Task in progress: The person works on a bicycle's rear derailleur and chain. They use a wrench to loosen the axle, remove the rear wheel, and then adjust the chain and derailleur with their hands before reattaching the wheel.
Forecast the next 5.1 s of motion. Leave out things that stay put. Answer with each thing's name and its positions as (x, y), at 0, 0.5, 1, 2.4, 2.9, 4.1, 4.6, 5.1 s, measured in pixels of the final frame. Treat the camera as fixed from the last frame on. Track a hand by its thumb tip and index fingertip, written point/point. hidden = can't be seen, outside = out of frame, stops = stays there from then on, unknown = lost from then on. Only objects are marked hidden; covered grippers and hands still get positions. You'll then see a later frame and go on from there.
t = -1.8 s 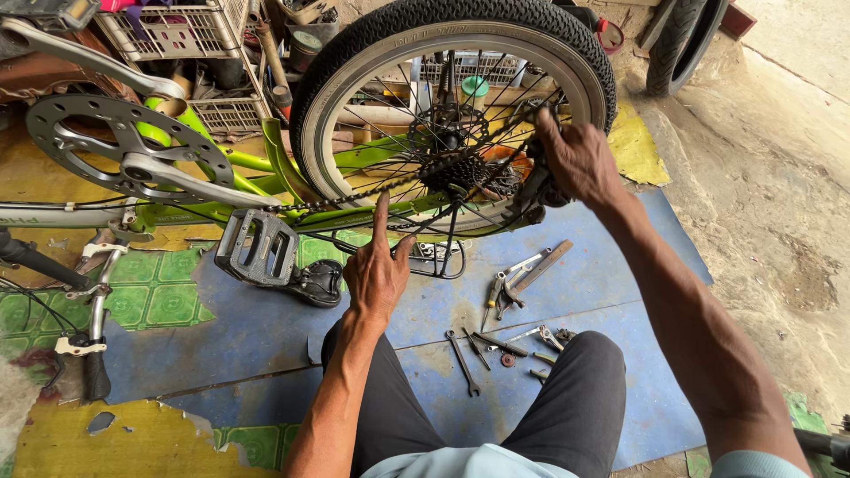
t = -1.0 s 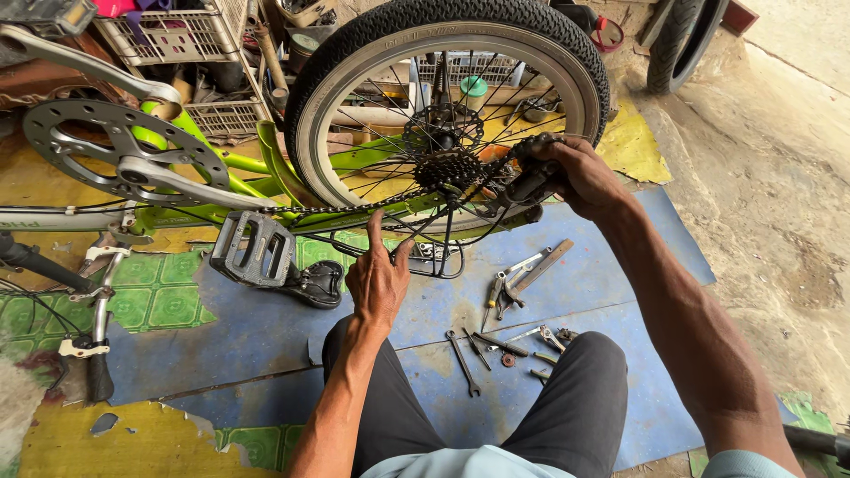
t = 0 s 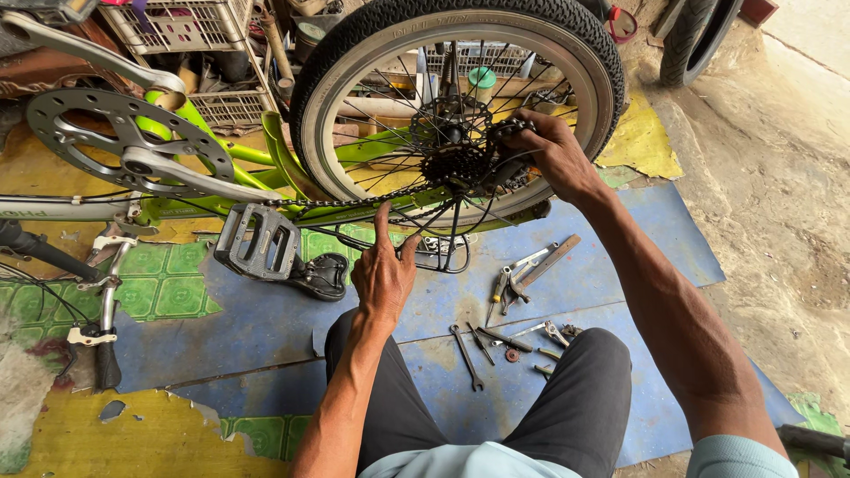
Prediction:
black rear derailleur: (510, 151) (488, 156) (448, 153) (465, 153) (506, 148) (516, 155) (559, 194) (554, 204)
bicycle chain: (388, 197) (378, 200) (355, 201) (382, 200) (394, 197) (392, 198) (421, 197) (422, 200)
left hand: (417, 235)/(384, 201) (399, 242)/(370, 206) (373, 246)/(341, 208) (410, 244)/(379, 209) (425, 241)/(404, 235) (413, 246)/(404, 251) (410, 264)/(402, 279) (417, 246)/(406, 260)
right hand: (517, 134)/(505, 128) (499, 144)/(484, 140) (458, 148)/(446, 134) (477, 139)/(471, 124) (520, 137)/(509, 135) (532, 143)/(520, 133) (575, 175)/(568, 173) (567, 183)/(557, 182)

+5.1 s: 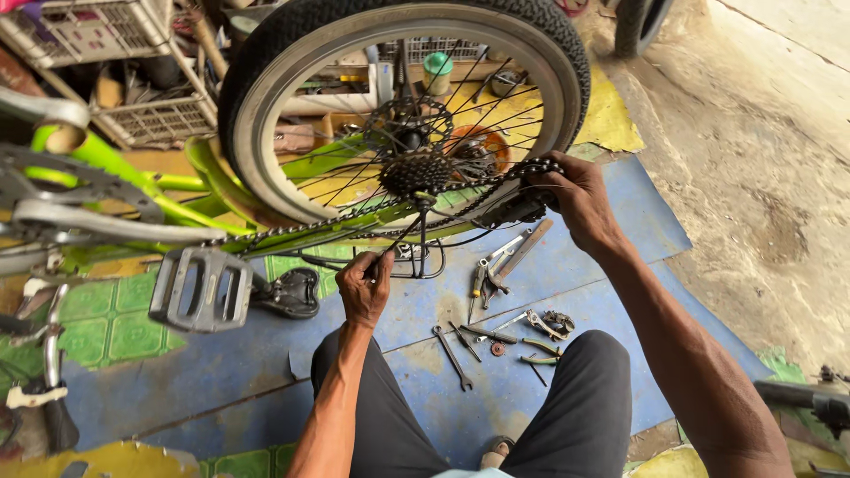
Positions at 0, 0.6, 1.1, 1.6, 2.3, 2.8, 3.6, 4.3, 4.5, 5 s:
black rear derailleur: (526, 197) (525, 203) (529, 202) (530, 192) (501, 167) (484, 153) (469, 153) (448, 155) (436, 158) (437, 150)
bicycle chain: (388, 206) (385, 211) (388, 210) (388, 210) (363, 214) (357, 217) (347, 219) stops
left hand: (389, 253)/(379, 268) (402, 242)/(399, 247) (405, 243)/(403, 246) (407, 246)/(405, 258) (410, 247)/(405, 267) (414, 246)/(409, 263) (420, 243)/(414, 258) (427, 239)/(420, 257) (427, 237)/(420, 257) (432, 232)/(424, 254)
right hand: (537, 174)/(527, 174) (537, 181)/(528, 182) (541, 177)/(529, 177) (546, 171)/(535, 169) (513, 148)/(509, 144) (499, 137)/(488, 137) (479, 133)/(468, 133) (446, 133)/(437, 124) (424, 146)/(422, 140) (435, 184)/(441, 146)

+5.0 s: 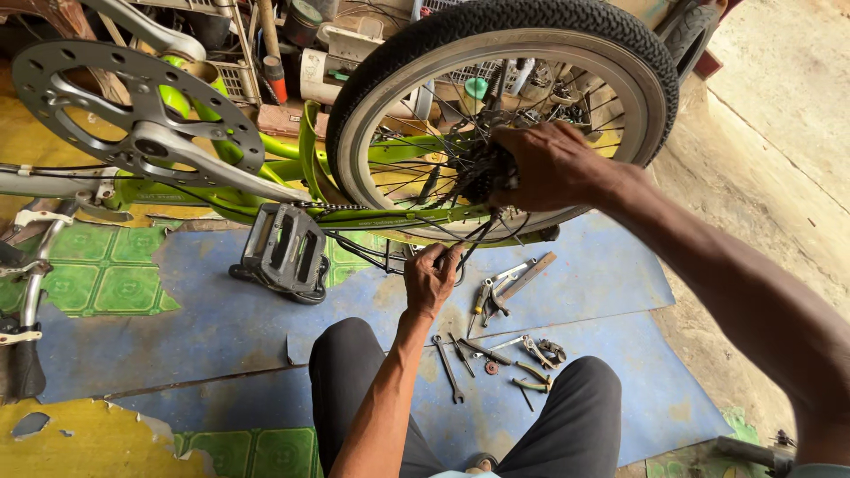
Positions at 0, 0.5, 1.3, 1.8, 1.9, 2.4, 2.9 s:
left hand: (461, 241)/(447, 260) (466, 242)/(448, 265) (469, 240)/(452, 263) (473, 241)/(456, 262) (474, 242)/(459, 261) (476, 243)/(461, 264) (478, 247)/(467, 263)
right hand: (489, 195)/(499, 161) (495, 180)/(499, 145) (485, 176)/(497, 152) (480, 150)/(509, 151) (490, 138)/(519, 153) (479, 147)/(497, 162) (469, 145)/(485, 161)

